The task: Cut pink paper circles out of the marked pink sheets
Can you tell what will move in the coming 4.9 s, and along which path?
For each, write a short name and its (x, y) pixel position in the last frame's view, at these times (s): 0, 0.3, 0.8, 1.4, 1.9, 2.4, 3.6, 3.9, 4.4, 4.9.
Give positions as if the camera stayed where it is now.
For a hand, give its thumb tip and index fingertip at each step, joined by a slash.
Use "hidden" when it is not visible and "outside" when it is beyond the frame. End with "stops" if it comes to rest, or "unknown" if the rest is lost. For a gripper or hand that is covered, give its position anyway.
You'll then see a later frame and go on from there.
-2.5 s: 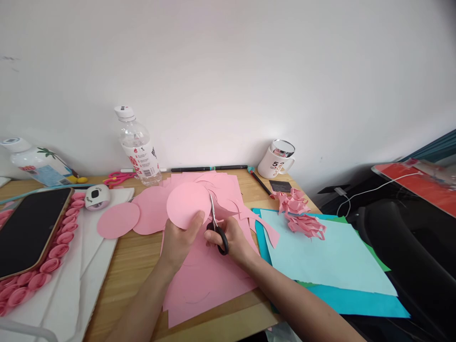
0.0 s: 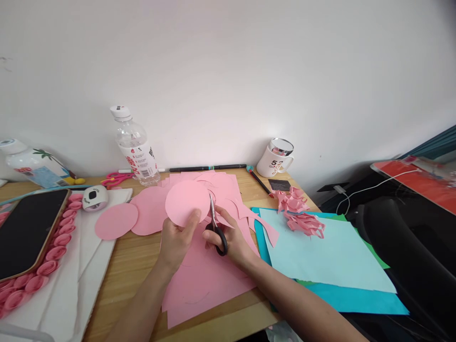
black-handled scissors: (214, 226) (216, 225) (215, 225) (215, 225) (215, 226) (215, 226) (234, 213) (242, 192) (231, 186) (232, 186)
pink paper circle: (187, 204) (190, 206) (190, 206) (190, 206) (191, 206) (190, 207) (165, 194) (151, 203) stops
left hand: (200, 210)/(200, 211) (203, 214)/(199, 213) (203, 216)/(197, 223) (202, 217)/(197, 224) (202, 217)/(199, 222) (203, 216)/(199, 217) (175, 199)/(187, 204) (188, 201)/(186, 200) (206, 217)/(200, 196) (215, 215)/(215, 207)
right hand: (200, 236)/(209, 208) (199, 233)/(201, 213) (199, 236)/(204, 217) (199, 241)/(205, 217) (199, 241)/(208, 225) (198, 239)/(218, 238) (222, 220)/(223, 191) (234, 196)/(239, 180) (239, 189)/(231, 182) (236, 210)/(238, 200)

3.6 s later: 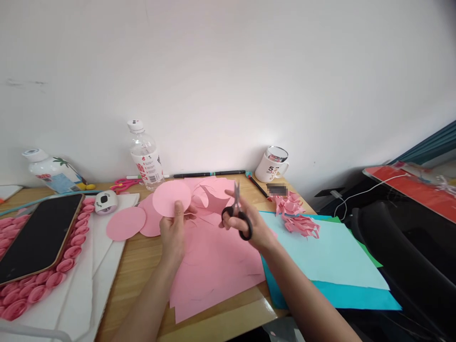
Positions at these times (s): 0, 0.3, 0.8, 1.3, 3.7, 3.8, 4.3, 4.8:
black-handled scissors: (237, 211) (243, 195) (232, 190) stops
pink paper circle: (172, 198) (158, 205) stops
pink paper offcuts: (217, 200) (217, 200) (217, 200) (245, 215) (327, 203) (304, 203) (286, 203) (303, 211)
pink sheet marked with circles: (214, 252) (214, 252) (214, 252) (214, 252) (214, 252) (214, 252) (214, 252) (208, 237)
left hand: (183, 200)/(192, 206) (194, 202)/(191, 202) (210, 219)/(203, 199) (217, 217)/(217, 209) (202, 221)/(210, 209) (191, 219)/(198, 205) (212, 246)/(217, 219) (232, 271)/(239, 244)
right hand: (226, 218)/(226, 193) (235, 199)/(239, 184) (240, 193)/(232, 187) (237, 213)/(239, 203) (310, 191)/(309, 201) (292, 201)/(300, 194) (269, 188)/(265, 187) (238, 191)/(232, 190)

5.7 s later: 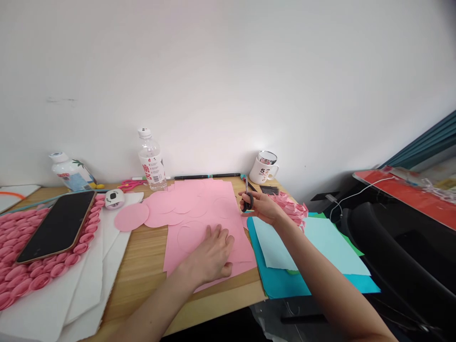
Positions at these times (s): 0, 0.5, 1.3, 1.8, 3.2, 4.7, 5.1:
black-handled scissors: (247, 196) (238, 206) hidden (228, 218) (217, 208) (222, 205) (223, 205)
pink sheet marked with circles: (204, 226) (205, 224) (222, 189) (152, 189) (175, 201) (175, 206) (176, 205)
left hand: (227, 265)/(230, 254) (233, 271)/(230, 251) (213, 241)/(239, 198) (182, 179)/(177, 170) (204, 202)/(198, 199) (207, 210)/(196, 202) (209, 208)/(198, 201)
right hand: (241, 194)/(239, 197) (234, 209)/(231, 205) (278, 141)/(280, 124) (225, 239)/(216, 216) (205, 214)/(210, 213) (208, 210)/(220, 213) (207, 208)/(219, 213)

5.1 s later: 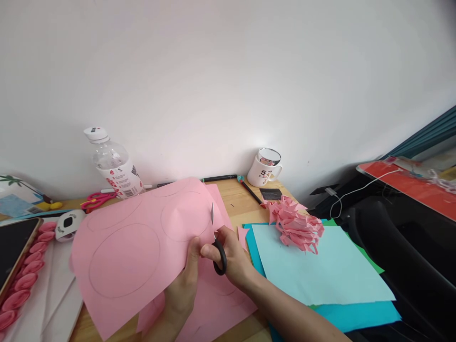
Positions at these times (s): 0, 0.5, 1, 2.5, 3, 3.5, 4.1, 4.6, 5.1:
pink sheet marked with circles: (148, 244) (148, 244) (148, 242) (144, 241) (149, 239) (149, 238) (146, 232) (136, 232) (139, 227)
left hand: (198, 239)/(183, 229) (199, 239)/(188, 234) (199, 238)/(199, 247) (198, 237)/(184, 222) (196, 238)/(184, 222) (196, 240)/(187, 222) (191, 244)/(188, 236) (194, 237)/(187, 228) (194, 237)/(193, 231)
right hand: (194, 249)/(212, 244) (193, 246)/(209, 245) (195, 247)/(204, 244) (196, 250)/(207, 216) (200, 242)/(208, 218) (198, 245)/(211, 224) (197, 244)/(208, 224) (192, 258)/(207, 225) (195, 254)/(207, 223)

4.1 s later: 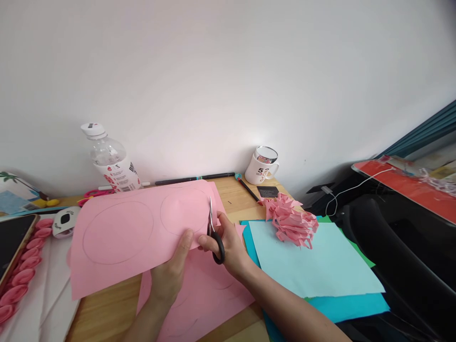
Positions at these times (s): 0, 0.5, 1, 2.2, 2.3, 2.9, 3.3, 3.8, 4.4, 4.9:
pink sheet marked with circles: (143, 228) (133, 228) (137, 223) (132, 219) (133, 219) (138, 215) (140, 213) (141, 212) stops
left hand: (188, 239)/(186, 233) (191, 233)/(185, 224) (191, 232)/(190, 228) (190, 231)/(185, 225) (191, 232)/(185, 227) (189, 230)/(184, 230) (188, 233)/(182, 233) (188, 229)/(179, 212) stops
right hand: (194, 239)/(205, 220) (189, 252)/(204, 221) (192, 248)/(204, 220) (189, 251)/(203, 220) (189, 250)/(203, 218) (189, 248)/(204, 217) (189, 248)/(203, 218) (189, 249)/(203, 218) (190, 249)/(204, 215) (190, 246)/(204, 216)

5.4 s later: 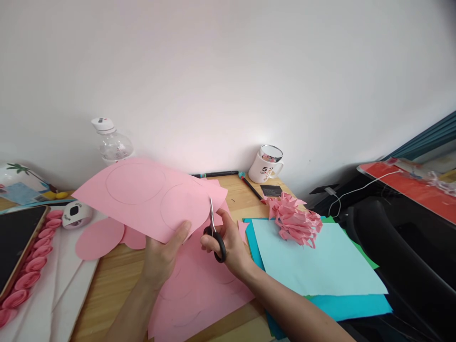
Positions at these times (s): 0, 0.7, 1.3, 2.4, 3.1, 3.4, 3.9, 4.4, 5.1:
pink sheet marked with circles: (152, 200) (156, 196) (157, 195) (158, 191) (161, 188) (156, 197) (163, 198) stops
right hand: (197, 237)/(208, 213) (196, 243)/(207, 214) (196, 243)/(206, 214) (195, 241)/(206, 215) (193, 241)/(205, 211) (187, 250)/(200, 219) (191, 251)/(200, 238) (192, 249)/(202, 240) (191, 250)/(208, 246)

